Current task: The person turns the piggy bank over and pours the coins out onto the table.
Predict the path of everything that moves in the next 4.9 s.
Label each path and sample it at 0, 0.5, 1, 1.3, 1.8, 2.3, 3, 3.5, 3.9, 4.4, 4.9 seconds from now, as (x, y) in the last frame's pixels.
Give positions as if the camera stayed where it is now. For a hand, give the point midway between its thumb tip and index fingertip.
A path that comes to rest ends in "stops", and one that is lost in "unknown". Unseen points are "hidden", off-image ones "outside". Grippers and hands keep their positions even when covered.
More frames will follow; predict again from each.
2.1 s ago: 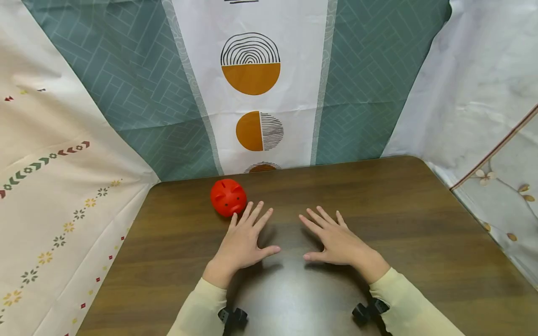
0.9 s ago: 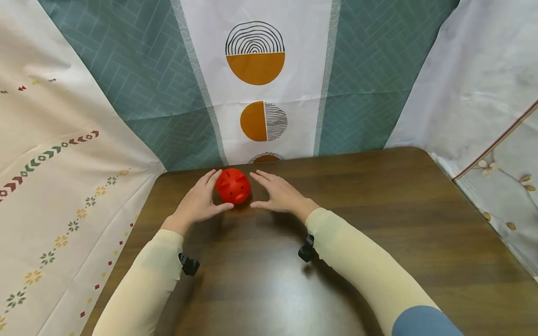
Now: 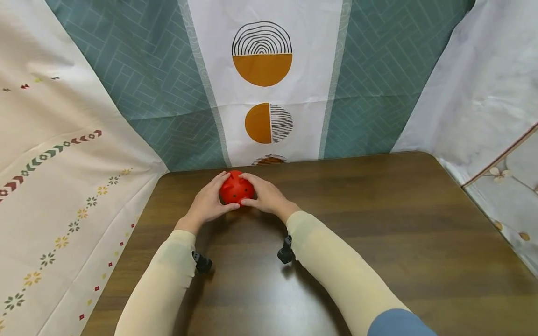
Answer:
red piggy bank: (237, 189) (238, 191) (247, 198) (252, 202) (260, 205) (278, 210) (289, 211) stops
left hand: (232, 189) (233, 191) (243, 198) (248, 202) (256, 206) (274, 211) (286, 213) stops
right hand: (238, 190) (239, 192) (249, 199) (254, 203) (262, 207) (281, 214) (291, 217) (292, 217) (292, 219) stops

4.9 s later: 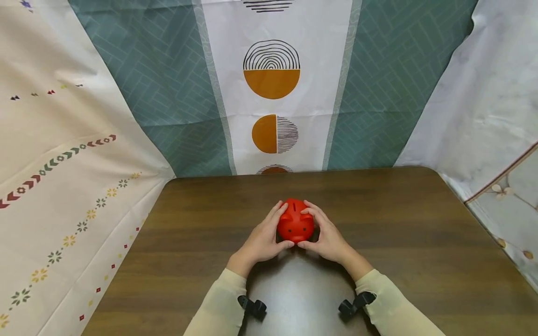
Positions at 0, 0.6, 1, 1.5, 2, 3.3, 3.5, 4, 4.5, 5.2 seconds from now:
right hand: (297, 229) (298, 221) (301, 215) (302, 214) (303, 213) (297, 222) (297, 224) (298, 222) (299, 219) (301, 218)

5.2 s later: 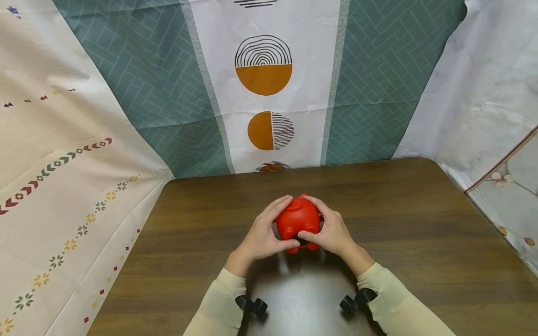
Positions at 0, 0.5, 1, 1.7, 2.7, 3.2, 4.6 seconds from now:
red piggy bank: (298, 221) (297, 221) (294, 219) (291, 212) (294, 214) (293, 214) (289, 213)
round black plug: (302, 241) (301, 241) (298, 237) (292, 222) (294, 220) (294, 217) (290, 217)
left hand: (294, 221) (293, 219) (291, 215) (280, 205) (289, 213) (289, 215) (287, 217)

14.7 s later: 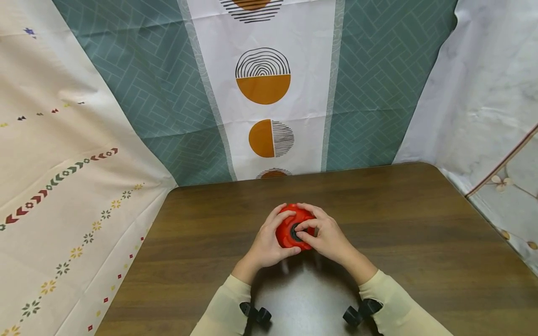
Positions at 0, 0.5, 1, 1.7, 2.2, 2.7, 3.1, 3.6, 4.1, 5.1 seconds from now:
round black plug: (298, 232) (299, 233) (298, 230) (333, 225) (366, 222) (382, 220) (377, 222) (376, 222) stops
right hand: (295, 235) (295, 236) (296, 232) (331, 228) (364, 225) (379, 221) (375, 222) (372, 222) (372, 221) (300, 212)

